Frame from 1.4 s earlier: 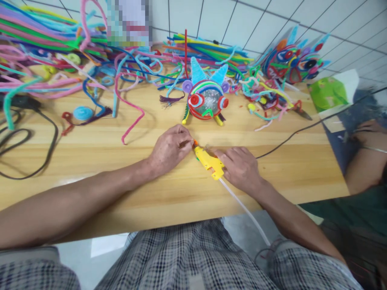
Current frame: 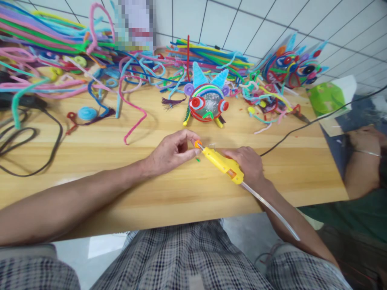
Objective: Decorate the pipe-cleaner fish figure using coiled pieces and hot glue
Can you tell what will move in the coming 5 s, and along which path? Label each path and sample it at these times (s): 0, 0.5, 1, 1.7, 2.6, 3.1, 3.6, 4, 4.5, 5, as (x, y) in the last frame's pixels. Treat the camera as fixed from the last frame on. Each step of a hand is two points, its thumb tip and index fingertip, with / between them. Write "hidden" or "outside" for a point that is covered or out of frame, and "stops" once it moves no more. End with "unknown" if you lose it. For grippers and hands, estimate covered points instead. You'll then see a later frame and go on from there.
yellow hot glue gun: (223, 164) (229, 163) (234, 149) (225, 147) (225, 150) (218, 152) stops
left hand: (200, 151)/(199, 144) (200, 149)/(197, 146) (192, 152)/(193, 145) (192, 152)/(193, 147) stops
right hand: (224, 165)/(219, 153) (227, 162)/(222, 153) (230, 154)/(228, 150) (227, 154)/(229, 153) (228, 156)/(232, 157) (224, 158)/(227, 159) stops

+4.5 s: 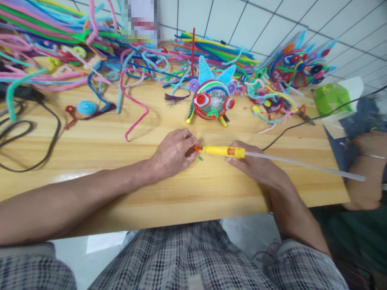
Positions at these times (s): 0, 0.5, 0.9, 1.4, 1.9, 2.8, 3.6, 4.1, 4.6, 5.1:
yellow hot glue gun: (224, 151) (227, 150) (332, 119) (327, 133) (318, 136) stops
yellow coiled disc with blue tip: (256, 109) (256, 109) (256, 109) (256, 109) (256, 109) (258, 113) (204, 141) (207, 147) (207, 151) (205, 146)
left hand: (193, 150)/(196, 147) (193, 150)/(196, 147) (194, 150)/(197, 148) (194, 150)/(196, 147) (194, 151)/(197, 147) (195, 143)/(196, 145) (207, 143)/(196, 152) (210, 149)/(202, 152) (213, 154)/(202, 156) (210, 150)/(200, 148)
right hand: (226, 157)/(233, 159) (229, 157)/(233, 159) (290, 134)/(290, 128) (307, 142)/(310, 142) (302, 149)/(318, 154) (255, 115)/(253, 114) (210, 146)/(206, 145) (210, 143)/(211, 147) (208, 147)/(210, 150) (210, 143)/(211, 143)

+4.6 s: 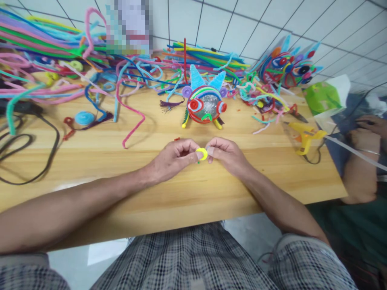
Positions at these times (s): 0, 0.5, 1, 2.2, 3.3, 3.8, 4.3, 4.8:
yellow hot glue gun: (307, 135) (307, 135) (307, 135) hidden (216, 159) (218, 157) (213, 159) (212, 160)
yellow coiled disc with blue tip: (202, 154) (201, 149) (209, 136) (200, 155) (189, 143) (192, 143) stops
left hand: (207, 157)/(198, 159) (205, 153)/(196, 151) (201, 149)/(196, 144) (196, 156)/(196, 161) (188, 147)/(184, 148) stops
right hand: (204, 150)/(206, 153) (205, 147)/(206, 146) (214, 136)/(217, 136) unknown

